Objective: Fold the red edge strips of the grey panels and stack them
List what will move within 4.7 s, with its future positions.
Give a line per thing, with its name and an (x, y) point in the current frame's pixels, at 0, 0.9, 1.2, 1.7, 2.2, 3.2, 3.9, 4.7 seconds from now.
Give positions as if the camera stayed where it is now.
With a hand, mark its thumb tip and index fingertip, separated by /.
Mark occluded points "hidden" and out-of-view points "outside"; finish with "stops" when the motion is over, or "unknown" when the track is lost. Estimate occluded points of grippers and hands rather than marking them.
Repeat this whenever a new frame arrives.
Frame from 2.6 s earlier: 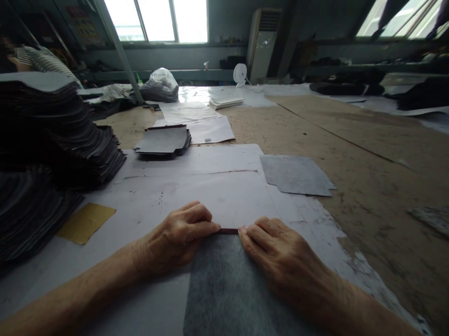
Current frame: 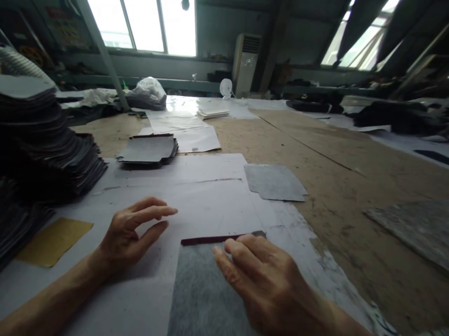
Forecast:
grey panel with red edge: (219, 289) (252, 283) (251, 278) (254, 277) (253, 278) (239, 294) (239, 267) (205, 238)
left hand: (163, 220)/(174, 211) (250, 239)/(266, 239) (248, 237)/(267, 242) (245, 245)/(271, 240) (247, 250)/(271, 241) (224, 254)/(248, 245) (226, 247)/(241, 227) (185, 196)/(179, 207)
right hand: (239, 269)/(216, 256) (287, 263)/(266, 242) (289, 262)/(266, 242) (295, 262)/(267, 242) (288, 253)/(276, 237) (297, 241)/(277, 227) (255, 238)/(250, 243) (225, 196)/(230, 199)

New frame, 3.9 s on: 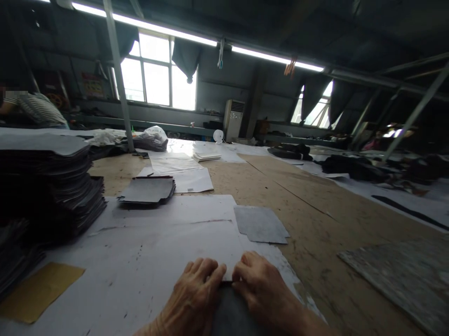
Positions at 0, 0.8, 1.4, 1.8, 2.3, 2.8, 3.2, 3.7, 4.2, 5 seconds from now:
grey panel with red edge: (229, 315) (195, 285) (191, 256) (200, 248) (204, 240) (193, 233) stops
grey panel with red edge: (260, 224) (260, 224) (260, 224) (264, 221) (263, 231) outside outside outside outside outside
left hand: (216, 292)/(230, 270) (182, 238)/(174, 249) (177, 227)/(178, 214) (199, 250)/(201, 232) (205, 252)/(207, 231) (191, 298)/(199, 279) (195, 295)/(197, 265) (199, 283)/(208, 264) (189, 280)/(207, 282) (186, 281)/(202, 280)
right hand: (244, 282)/(239, 287) (217, 238)/(221, 241) (208, 222)/(210, 220) (250, 243)/(246, 229) (271, 248)/(265, 247) outside (222, 293)/(216, 278) (221, 292)/(216, 281) (227, 294)/(213, 281) (219, 290)/(210, 294)

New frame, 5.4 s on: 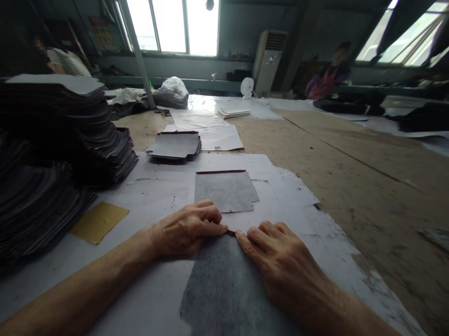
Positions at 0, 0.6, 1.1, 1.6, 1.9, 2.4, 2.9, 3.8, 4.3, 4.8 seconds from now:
grey panel with red edge: (235, 289) (220, 269) (219, 268) (218, 272) (219, 272) (248, 289) (265, 295) (280, 284) (278, 291) (273, 294)
left hand: (214, 230)/(231, 236) (197, 238)/(206, 242) (196, 235)/(206, 235) (193, 235)/(198, 242) (191, 233)/(195, 244) (201, 213)/(204, 214) (270, 241)/(283, 241) (270, 252)/(296, 248) (262, 255)/(290, 246) (249, 244)/(263, 237)
right hand: (254, 254)/(237, 242) (235, 237)/(219, 230) (234, 236)/(214, 221) (235, 238)/(206, 224) (235, 240)/(205, 222) (301, 255)/(282, 247) (318, 275)/(293, 253) (315, 266)/(301, 256) (318, 274)/(289, 249) (327, 255)/(305, 241)

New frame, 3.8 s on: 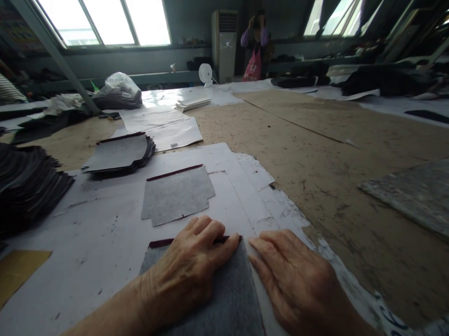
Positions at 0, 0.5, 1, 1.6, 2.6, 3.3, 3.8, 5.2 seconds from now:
grey panel with red edge: (217, 294) (216, 302) (208, 304) (202, 283) (197, 250) (183, 214) (181, 225) (174, 203)
left hand: (217, 253)/(244, 239) (209, 259)/(238, 240) (193, 251)/(210, 238) (186, 253)/(199, 248) (160, 220)/(158, 231) (150, 181)/(156, 188) (148, 187)/(147, 198) (137, 174)/(141, 180)
right hand: (260, 256)/(247, 248) (266, 262)/(239, 242) (271, 239)/(252, 229) (227, 237)/(223, 248) (209, 181)/(220, 192) (194, 165)/(202, 172) (196, 169)/(205, 176) (191, 159)/(197, 166)

